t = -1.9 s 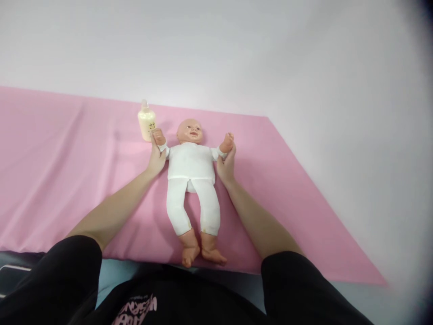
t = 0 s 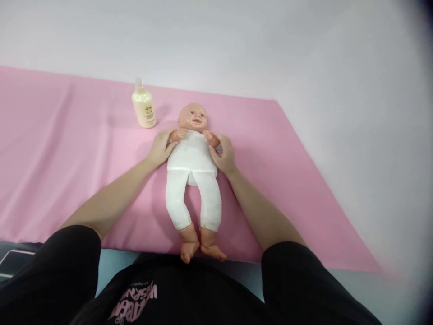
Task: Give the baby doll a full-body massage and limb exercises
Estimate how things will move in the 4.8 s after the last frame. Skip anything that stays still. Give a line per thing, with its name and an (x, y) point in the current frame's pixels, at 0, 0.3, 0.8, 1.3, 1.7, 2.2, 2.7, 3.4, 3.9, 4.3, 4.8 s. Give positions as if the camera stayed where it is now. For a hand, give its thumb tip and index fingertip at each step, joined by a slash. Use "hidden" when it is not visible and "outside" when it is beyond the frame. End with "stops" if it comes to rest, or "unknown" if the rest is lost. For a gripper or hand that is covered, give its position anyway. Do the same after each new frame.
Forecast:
left hand: (179, 142)/(176, 130) (150, 124)/(148, 123) (164, 131)/(159, 118) (175, 139)/(173, 125) (145, 126)/(144, 125) (170, 137)/(169, 123) (164, 132)/(161, 121) (160, 128)/(157, 120) (176, 140)/(176, 128) (145, 125)/(143, 122) (162, 132)/(159, 119)
right hand: (209, 146)/(211, 133) (239, 134)/(248, 125) (224, 139)/(235, 125) (212, 146)/(215, 133) (240, 137)/(248, 130) (215, 144)/(218, 128) (218, 141)/(227, 124) (219, 139)/(230, 123) (212, 147)/(210, 132) (231, 137)/(248, 125) (222, 140)/(232, 123)

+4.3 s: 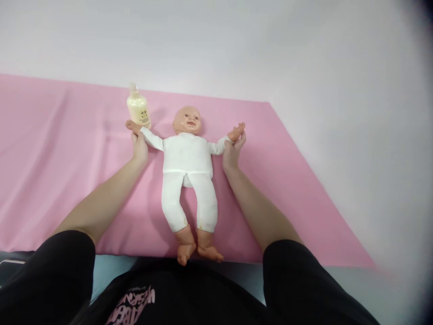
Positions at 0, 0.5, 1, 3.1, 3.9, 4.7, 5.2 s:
left hand: (141, 129)/(139, 126) (158, 135)/(154, 123) (171, 144)/(172, 131) (144, 128)/(137, 118) (148, 129)/(140, 121) (162, 137)/(162, 124) (147, 128)/(144, 118)
right hand: (226, 139)/(241, 127) (217, 142)/(226, 125) (209, 150)/(204, 136) (228, 138)/(239, 127) (221, 138)/(233, 124) (209, 146)/(207, 130) (221, 140)/(230, 124)

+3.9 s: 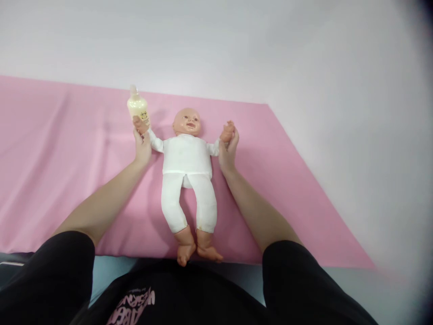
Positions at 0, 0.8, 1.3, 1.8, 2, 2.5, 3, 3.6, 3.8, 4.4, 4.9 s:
left hand: (148, 130)/(140, 122) (162, 139)/(162, 126) (147, 130)/(144, 120) unknown
right hand: (220, 139)/(232, 125) (208, 147)/(207, 131) (221, 141)/(229, 126) (231, 139)/(241, 126) (212, 146)/(215, 132) (219, 142)/(228, 127) (230, 140)/(239, 128) (208, 150)/(209, 134) (216, 144)/(226, 130) (228, 139)/(236, 129) (205, 151)/(203, 138)

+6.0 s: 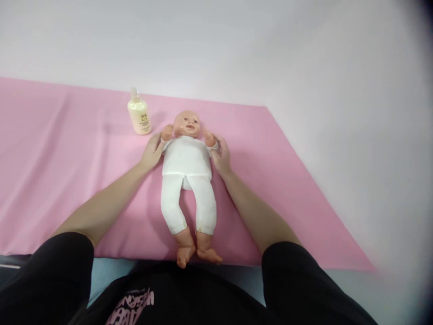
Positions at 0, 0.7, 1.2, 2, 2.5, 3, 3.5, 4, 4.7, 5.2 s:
left hand: (166, 141)/(167, 132) (137, 131)/(146, 131) (158, 135)/(157, 128) (136, 130)/(141, 130) (161, 139)/(160, 126) (162, 140)/(158, 123) (163, 140)/(161, 130) unknown
right hand: (209, 147)/(211, 136) (225, 142)/(235, 132) (213, 146)/(221, 131) (225, 140)/(233, 130) (211, 145)/(212, 134) (212, 145)/(213, 133) (211, 143)/(217, 130) (211, 143)/(217, 131) (198, 164)/(194, 150) (208, 148)/(213, 128)

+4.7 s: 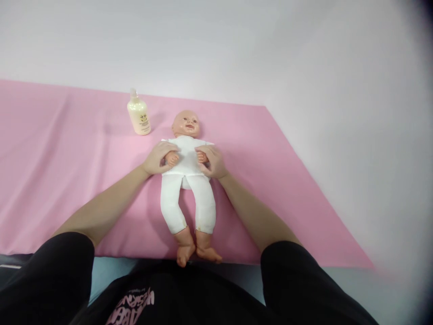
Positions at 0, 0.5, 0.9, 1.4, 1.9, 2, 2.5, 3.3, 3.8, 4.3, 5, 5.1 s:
left hand: (174, 165)/(179, 152) (170, 146)/(160, 127) (167, 143)/(161, 127) (166, 143)/(163, 136) (164, 144)/(161, 135) (166, 144)/(158, 130) (175, 158)/(169, 136) (167, 145)/(156, 125) (166, 143)/(158, 127) (164, 145)/(159, 134) (171, 148)/(159, 128) (174, 152)/(166, 137)
right hand: (198, 164)/(193, 150) (207, 148)/(213, 128) (213, 143)/(215, 133) (210, 143)/(212, 139) (210, 145)/(214, 137) (209, 145)/(217, 135) (204, 148)/(224, 129) (211, 145)/(216, 127) (212, 143)/(216, 134) (210, 143)/(213, 136) (209, 147)/(224, 129) (208, 151)/(215, 134)

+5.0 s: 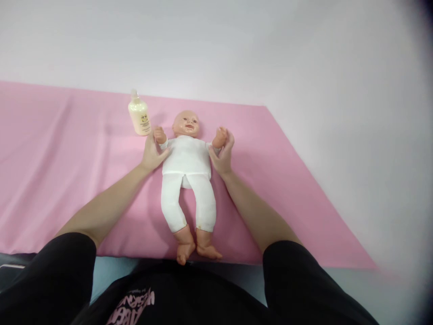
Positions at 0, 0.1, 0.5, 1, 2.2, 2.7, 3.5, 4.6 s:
left hand: (171, 148)/(160, 128) (174, 152)/(167, 137) (178, 159)/(174, 149) (167, 144)/(156, 124) (169, 145)/(152, 124) (174, 152)/(171, 145) (168, 143)/(159, 126) (165, 143)/(162, 134)
right hand: (209, 147)/(225, 129) (208, 151)/(215, 134) (203, 159)/(200, 146) (213, 146)/(217, 131) (210, 145)/(225, 130) (209, 153)/(205, 147) (210, 146)/(219, 128) (213, 141)/(212, 139)

